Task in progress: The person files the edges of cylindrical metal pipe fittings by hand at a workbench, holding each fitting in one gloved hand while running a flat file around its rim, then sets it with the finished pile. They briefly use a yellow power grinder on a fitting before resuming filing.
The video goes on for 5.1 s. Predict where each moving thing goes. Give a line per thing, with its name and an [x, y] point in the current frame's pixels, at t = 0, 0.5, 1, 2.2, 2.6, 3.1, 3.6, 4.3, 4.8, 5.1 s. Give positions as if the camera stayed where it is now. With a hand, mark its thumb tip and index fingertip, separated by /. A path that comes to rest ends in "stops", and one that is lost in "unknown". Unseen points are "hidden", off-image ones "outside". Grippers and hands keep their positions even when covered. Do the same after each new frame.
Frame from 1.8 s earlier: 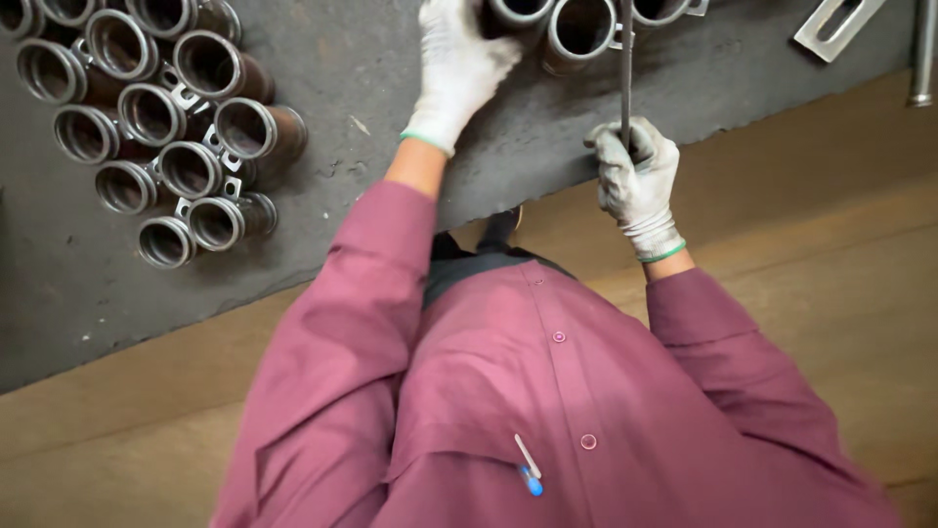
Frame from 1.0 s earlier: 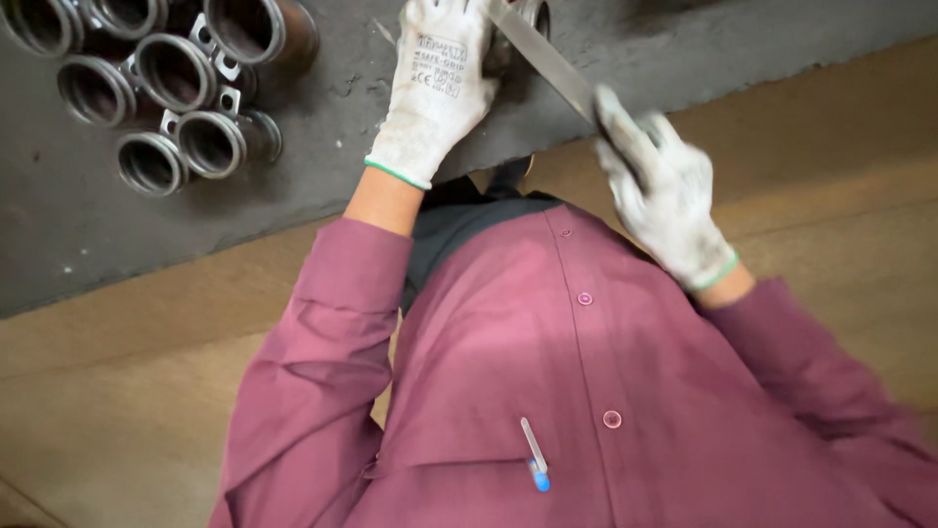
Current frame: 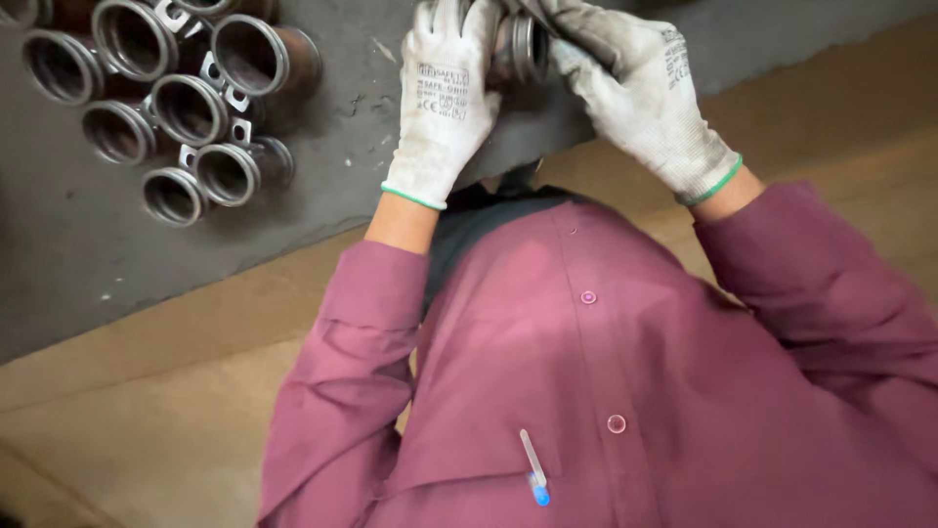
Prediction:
flat metal file: [539, 12] [548, 48] [542, 84] [562, 66] [565, 73] [631, 116] [657, 132] [614, 194] [636, 191] [622, 191]
cylindrical metal pipe fitting: [513, 48] [497, 58] [500, 47] [502, 52] [505, 43] [511, 38] [528, 95] [526, 136] [554, 158] [568, 164]
left hand: [492, 95]/[488, 9] [479, 95]/[468, 1] [478, 90]/[478, 17] [481, 92]/[475, 5] [488, 80]/[474, 20] [490, 79]/[483, 21] [554, 130]/[544, 84] [475, 94]/[550, 52] [528, 106]/[584, 78] [526, 111]/[598, 80]
right hand: [580, 76]/[565, 23] [588, 126]/[585, 73] [579, 131]/[580, 89] [614, 132]/[605, 74] [616, 149]/[605, 85] [658, 178]/[661, 129] [679, 202]/[700, 154] [675, 245]/[669, 191] [688, 218]/[649, 174] [703, 224]/[678, 185]

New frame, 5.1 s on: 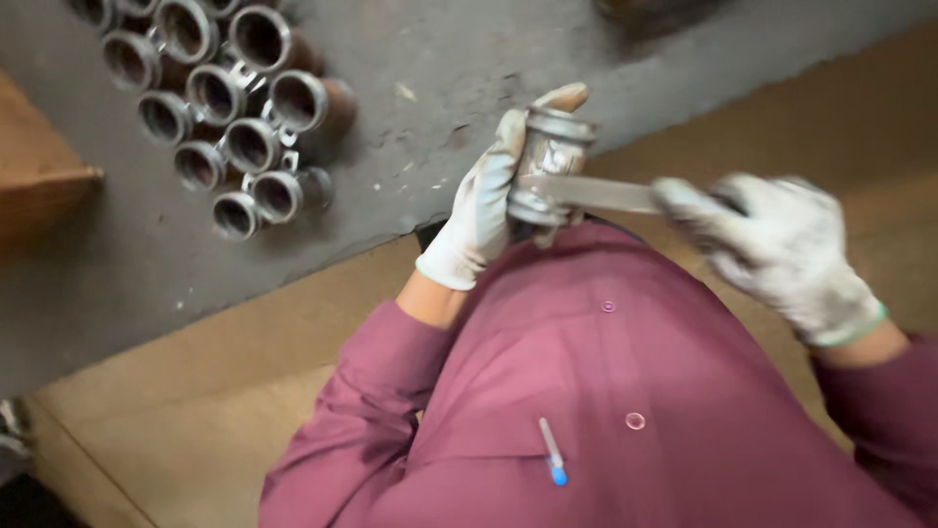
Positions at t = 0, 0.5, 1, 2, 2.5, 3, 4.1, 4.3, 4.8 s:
flat metal file: [613, 195] [545, 159] [600, 147] [639, 96] [575, 55] [575, 49] [615, 11] [622, 68] [558, 45]
cylindrical metal pipe fitting: [550, 167] [560, 173] [544, 177] [510, 168] [419, 32] outside hidden hidden hidden
cylindrical metal pipe fitting: [623, 6] [623, 6] [623, 6] [623, 6] [623, 6] [623, 6] [537, 37] [527, 60] [538, 56]
left hand: [502, 120]/[576, 96] [511, 117]/[582, 98] [491, 136]/[573, 83] [508, 200]/[504, 96] [433, 58]/[420, 49] outside [540, 28]/outside [513, 66]/[517, 25] [516, 82]/[526, 23]
right hand: [696, 223]/[660, 184] [671, 211]/[636, 169] [681, 208]/[684, 166] [677, 153]/[687, 108] [613, 108]/[627, 60] [611, 102]/[627, 54] [629, 90]/[627, 70] [649, 140]/[655, 120] [605, 100]/[608, 39]

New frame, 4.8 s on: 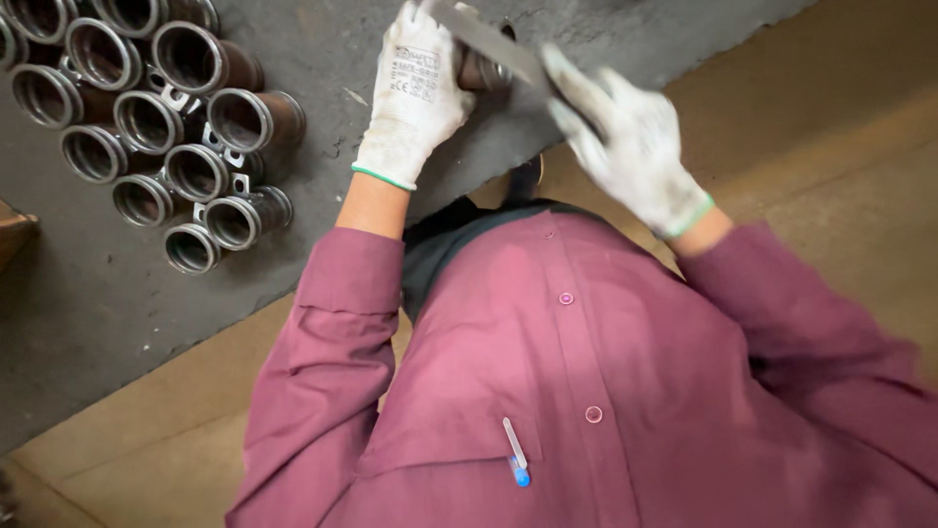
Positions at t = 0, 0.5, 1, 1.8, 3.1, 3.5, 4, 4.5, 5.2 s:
flat metal file: [501, 51] [496, 44] [502, 51] [442, 17] [516, 65] [528, 73] [601, 105] [494, 133] [601, 166]
cylindrical metal pipe fitting: [484, 62] [477, 51] [478, 61] [449, 63] [480, 64] [476, 66] [476, 83] [444, 93] [459, 149]
left hand: [466, 87]/[469, 28] [474, 80]/[469, 62] [461, 81]/[454, 59] [448, 85]/[448, 26] [461, 88]/[456, 70] [462, 86]/[456, 73] [496, 116]/[449, 43] [479, 116]/[434, 63] [474, 203]/[487, 95]
right hand: [554, 100]/[549, 42] [547, 103]/[540, 56] [532, 87]/[528, 45] [508, 84]/[495, 27] [550, 113]/[546, 69] [575, 138]/[568, 93] [631, 162]/[641, 118] [572, 188]/[558, 141] [641, 189]/[642, 151]

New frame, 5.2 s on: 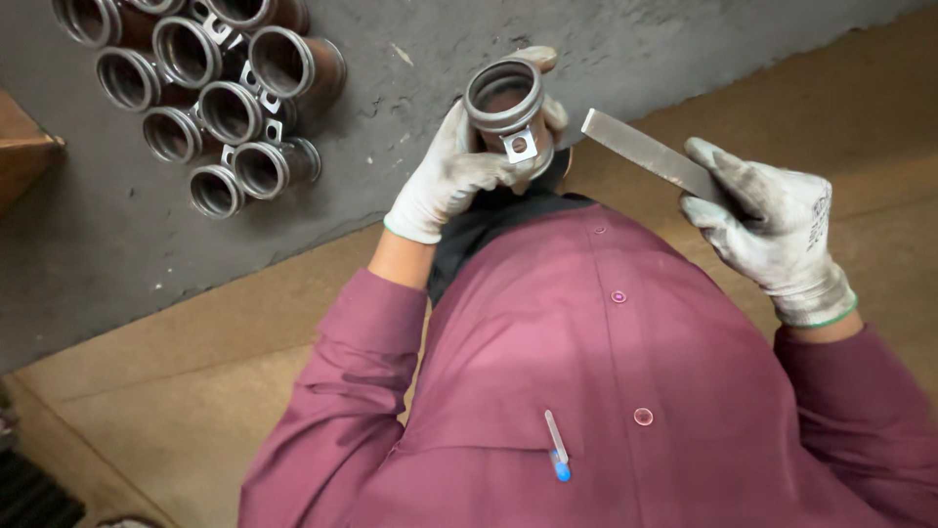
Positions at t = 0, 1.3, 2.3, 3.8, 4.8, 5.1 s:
flat metal file: [652, 155] [582, 115] [587, 135] [491, 111] [456, 104] [504, 94]
cylindrical metal pipe fitting: [510, 114] [475, 78] [488, 90] [462, 107] [454, 100] [455, 96]
left hand: [519, 176]/[546, 59] [498, 130]/[440, 21] [518, 127]/[452, 23] [497, 132]/[432, 72] [486, 126]/[426, 76] [497, 121]/[417, 56]
right hand: [693, 185]/[702, 143] [617, 178]/[621, 122] [624, 197]/[626, 138] [586, 149]/[557, 108] [571, 159]/[540, 114] [592, 148]/[571, 103]

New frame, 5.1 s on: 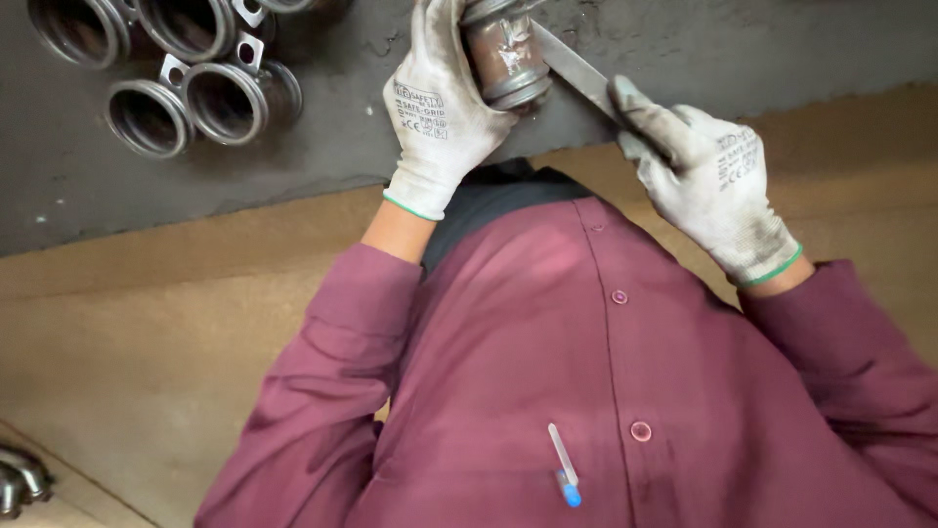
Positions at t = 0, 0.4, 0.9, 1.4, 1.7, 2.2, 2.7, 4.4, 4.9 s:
flat metal file: [579, 73] [772, 32] outside hidden hidden hidden outside stops
cylindrical metal pipe fitting: [506, 54] [505, 47] [484, 60] outside [501, 21] outside stops
left hand: [528, 88]/outside [535, 79]/outside [456, 55]/[443, 45] [514, 23]/[476, 40] [507, 37]/[477, 32] [511, 49]/[496, 17] [506, 51]/[480, 2] unknown
right hand: [635, 145]/[629, 91] [731, 72]/[762, 18] [689, 40]/outside [677, 117]/[694, 72] [672, 118]/[692, 65] [610, 211]/[629, 184] [595, 280]/[603, 273] [926, 288]/[892, 286] [924, 290]/[898, 285]

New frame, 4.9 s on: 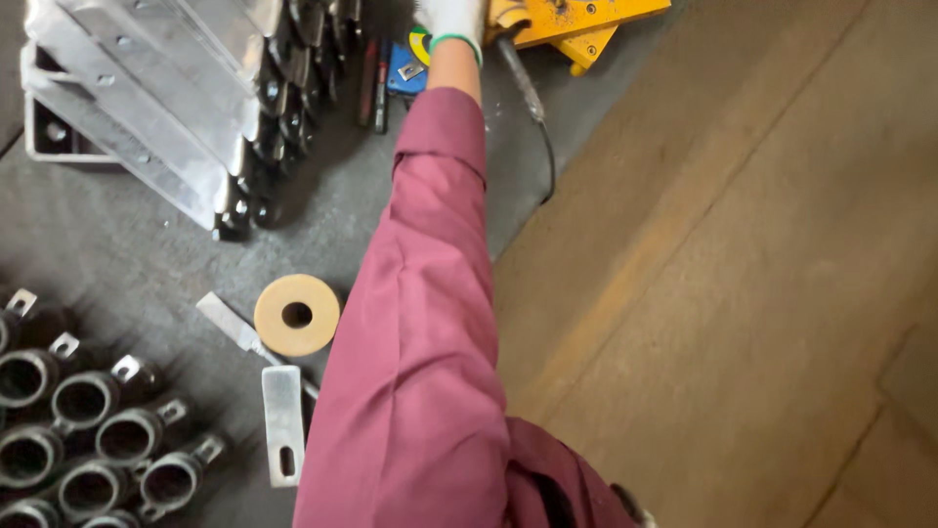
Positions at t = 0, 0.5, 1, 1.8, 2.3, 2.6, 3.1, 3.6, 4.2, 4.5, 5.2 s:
yellow angle grinder: hidden [645, 416] outside outside outside outside outside outside outside outside outside
right hand: [616, 463]/[615, 456] [714, 515]/[695, 417] outside outside outside outside outside outside outside outside outside

